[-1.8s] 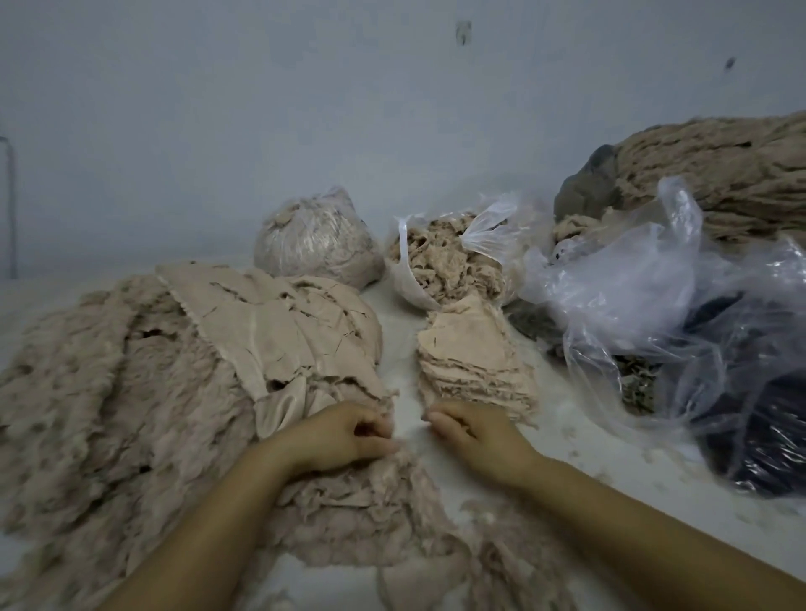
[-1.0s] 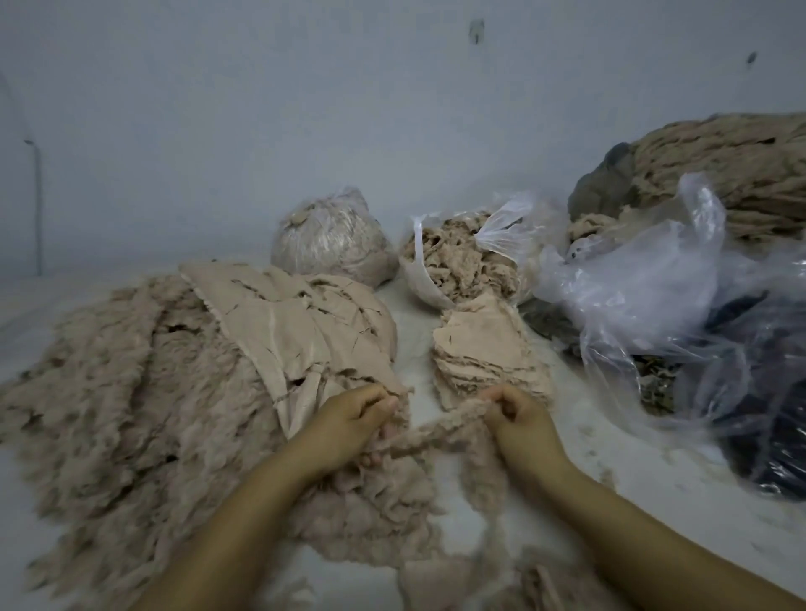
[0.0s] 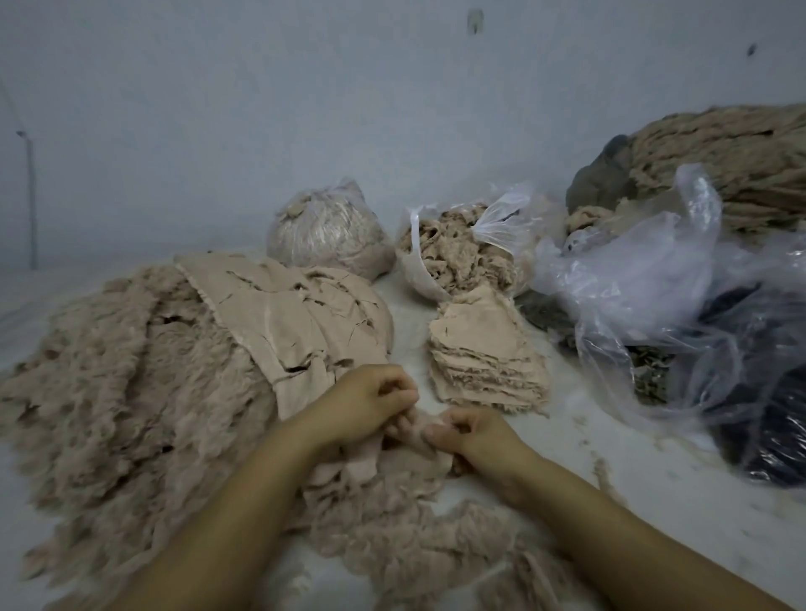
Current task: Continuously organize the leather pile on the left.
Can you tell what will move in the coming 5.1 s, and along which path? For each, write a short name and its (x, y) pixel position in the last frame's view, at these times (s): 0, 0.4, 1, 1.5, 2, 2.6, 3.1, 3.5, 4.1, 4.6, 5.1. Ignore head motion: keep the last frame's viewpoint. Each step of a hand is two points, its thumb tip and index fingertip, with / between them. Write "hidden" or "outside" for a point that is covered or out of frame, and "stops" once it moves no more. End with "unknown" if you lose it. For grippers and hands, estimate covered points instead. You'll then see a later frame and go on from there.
small beige leather piece: (409, 447) (454, 436) (459, 437) (422, 412) (471, 431) (472, 423) (487, 411) (459, 347) (480, 322) stops
left hand: (412, 395)/(416, 405) (395, 412)/(404, 414) (438, 374)/(438, 385) (420, 372)/(435, 379) (413, 370)/(416, 393) (429, 365)/(453, 388) (399, 371)/(406, 391) (433, 350)/(430, 354) (394, 411)/(394, 416) (338, 355)/(359, 341) (360, 389)/(376, 364)
right hand: (421, 428)/(428, 439) (460, 400)/(468, 407) (453, 396)/(442, 404) (485, 373)/(469, 421) (467, 386)/(464, 415) (469, 377)/(451, 402) (508, 355)/(508, 386) (473, 308)/(465, 330) (416, 457)/(445, 483) (349, 390)/(359, 410) (380, 400)/(381, 414)

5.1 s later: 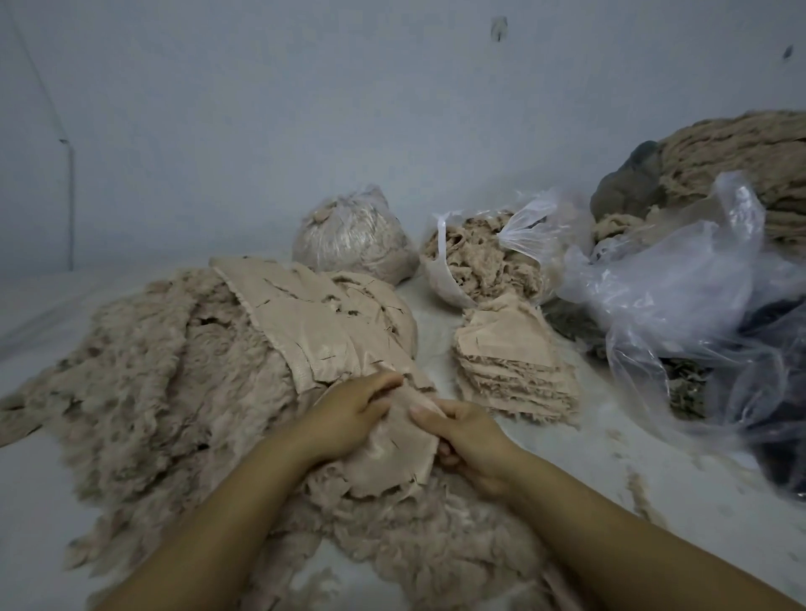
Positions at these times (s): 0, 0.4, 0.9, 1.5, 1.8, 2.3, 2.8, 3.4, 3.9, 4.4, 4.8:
small beige leather piece: (397, 441) (460, 432) (496, 427) (510, 442) (501, 446) (540, 419) (510, 414) (505, 328) stops
small beige leather piece: hidden hidden hidden hidden hidden hidden hidden (403, 451) (400, 453) (454, 440) (498, 434)
left hand: (389, 394)/(404, 369) (443, 377)/(447, 374) (424, 385)/(430, 407) (467, 387)/(450, 368) (497, 404)/(503, 412) (442, 365)/(456, 390) (484, 372)/(481, 397) (438, 334)/(443, 348) (392, 370)/(408, 367) (465, 374)/(465, 403) (483, 398)/(461, 375)
right hand: (410, 405)/(410, 420) (453, 424)/(452, 420) (491, 408)/(479, 403) (512, 400)/(499, 401) (511, 400)/(489, 412) (512, 368)/(515, 391) (531, 372)/(522, 392) (532, 296)/(547, 306) (400, 410)/(428, 425) (479, 394)/(479, 407) (481, 391)/(477, 402)

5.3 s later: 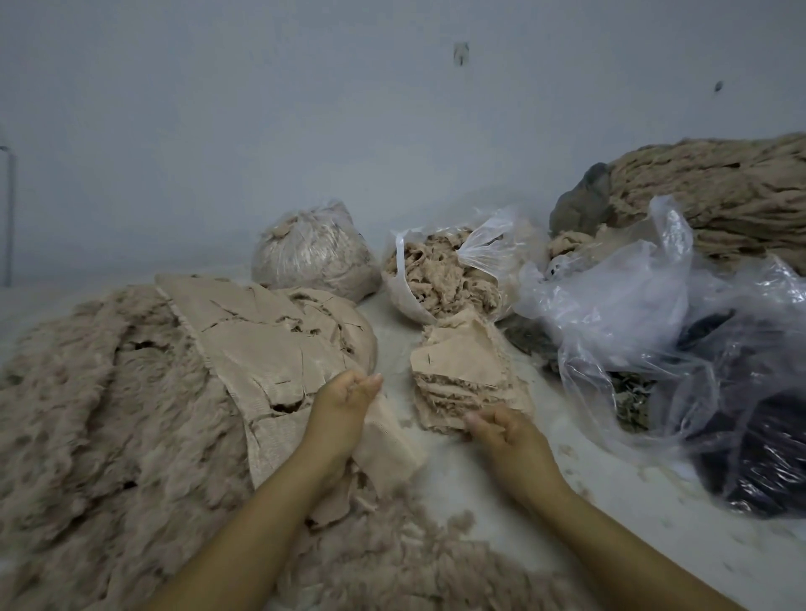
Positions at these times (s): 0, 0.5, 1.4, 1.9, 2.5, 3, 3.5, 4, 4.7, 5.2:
small beige leather piece: (384, 447) (433, 433) (461, 343) (454, 338) (430, 417) (449, 417) (457, 339) (463, 344) stops
small beige leather piece: hidden hidden hidden (305, 449) (305, 449) (305, 449) (305, 461) (306, 473) (357, 475) (380, 476)
left hand: (381, 370)/(376, 393) (392, 380)/(392, 395) (393, 399)/(400, 399) (432, 380)/(442, 389) (401, 376)/(412, 390) (437, 374)/(446, 394) (411, 341)/(409, 333) (337, 381)/(350, 381) (379, 409)/(364, 433) (387, 391)/(374, 406)
right hand: (465, 410)/(461, 427) (455, 388)/(453, 401) (452, 456)/(451, 467) (474, 311)/(477, 321) (449, 369)/(440, 386) (437, 363)/(435, 378) (482, 303)/(492, 302) (323, 431)/(343, 455) (361, 438)/(362, 432) (382, 447)/(392, 435)

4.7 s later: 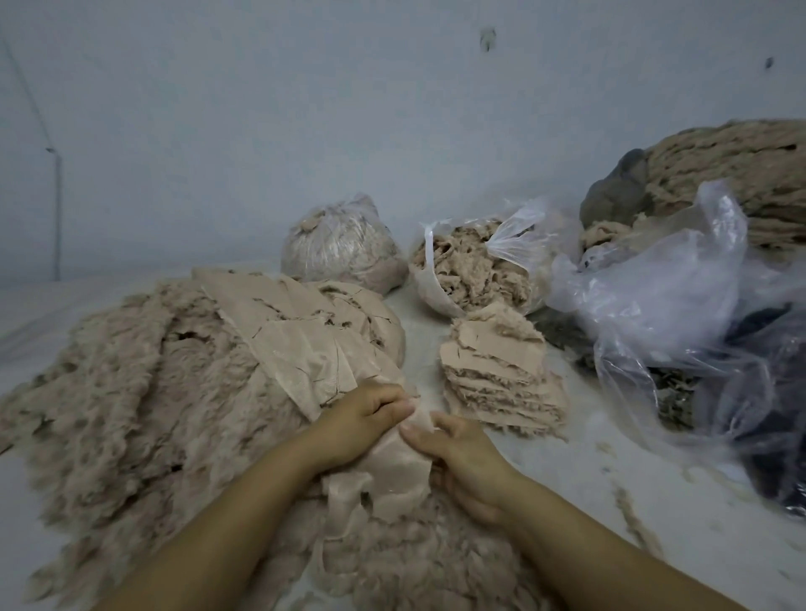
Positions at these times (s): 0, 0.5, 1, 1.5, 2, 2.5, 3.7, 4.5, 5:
small beige leather piece: (393, 466) (416, 468) (427, 454) (462, 438) (465, 426) (501, 424) (483, 336) (495, 337) (495, 337)
left hand: (412, 401)/(397, 425) (419, 384)/(407, 398) (393, 373)/(395, 396) (460, 406)/(453, 421) (426, 389)/(429, 418) (449, 384)/(448, 406) (436, 326)/(426, 313) (369, 400)/(352, 338) (297, 318)/(283, 325)
right hand: (396, 430)/(395, 424) (416, 439)/(425, 427) (440, 409)/(432, 428) (461, 394)/(448, 410) (491, 372)/(487, 399) (496, 366)/(476, 395) (502, 311)/(502, 314) (374, 393)/(383, 364) (304, 393)/(350, 345)

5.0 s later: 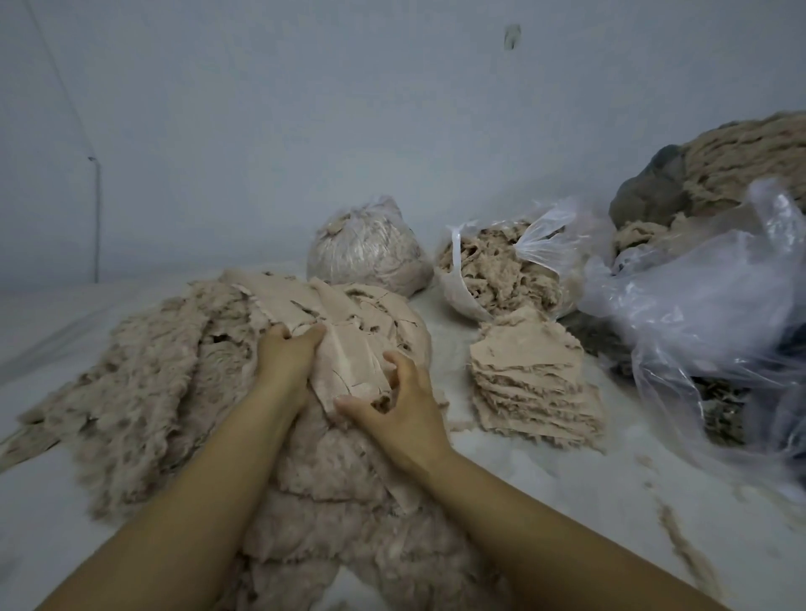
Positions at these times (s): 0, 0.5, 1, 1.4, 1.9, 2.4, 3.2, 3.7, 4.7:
large beige pre-cut leather sheet: (327, 340) (356, 335) (335, 398) (334, 396) (331, 378) (334, 385) (346, 371) (341, 371) (341, 365)
small beige leather piece: hidden hidden (420, 431) (417, 429) (446, 448) (463, 475) (507, 458) (499, 492) (492, 470)
left hand: (326, 322)/(312, 329) (315, 309)/(318, 309) (208, 377)/(203, 373) (377, 386)/(401, 353) (412, 427)/(416, 409) (440, 434)/(441, 432) (476, 416)/(462, 442) (466, 414)/(466, 431) (475, 418)/(485, 421)
right hand: (335, 398)/(379, 350) (435, 406)/(429, 411) (472, 516)/(460, 506) (439, 424)/(446, 456) (475, 454)/(474, 459) (475, 449)/(495, 469) (541, 436)/(545, 423) (469, 431)/(477, 446) (515, 405)/(530, 438)

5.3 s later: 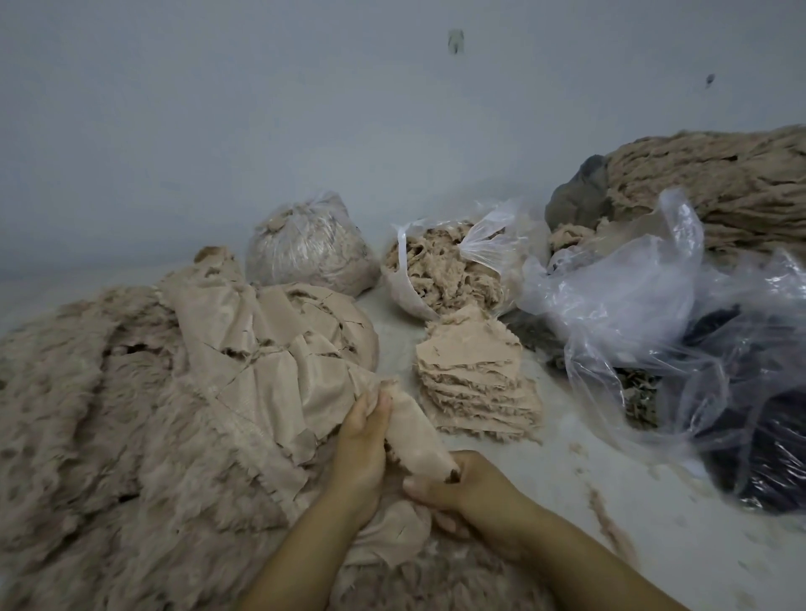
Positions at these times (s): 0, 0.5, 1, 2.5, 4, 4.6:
small beige leather piece: (416, 435) (402, 440) (433, 424) (472, 340) stops
small beige leather piece: (390, 535) (390, 535) (390, 535) (356, 546) (396, 505) (430, 481)
left hand: (384, 391)/(396, 387) (374, 387)/(394, 392) (391, 394)/(406, 398) (381, 488)/(366, 499) (397, 421)/(382, 436) (394, 386)/(396, 424)
right hand: (399, 474)/(415, 501) (404, 477)/(412, 489) (458, 413)/(449, 414) (473, 469)/(472, 487) (409, 442)/(426, 467) (461, 407)/(453, 424)

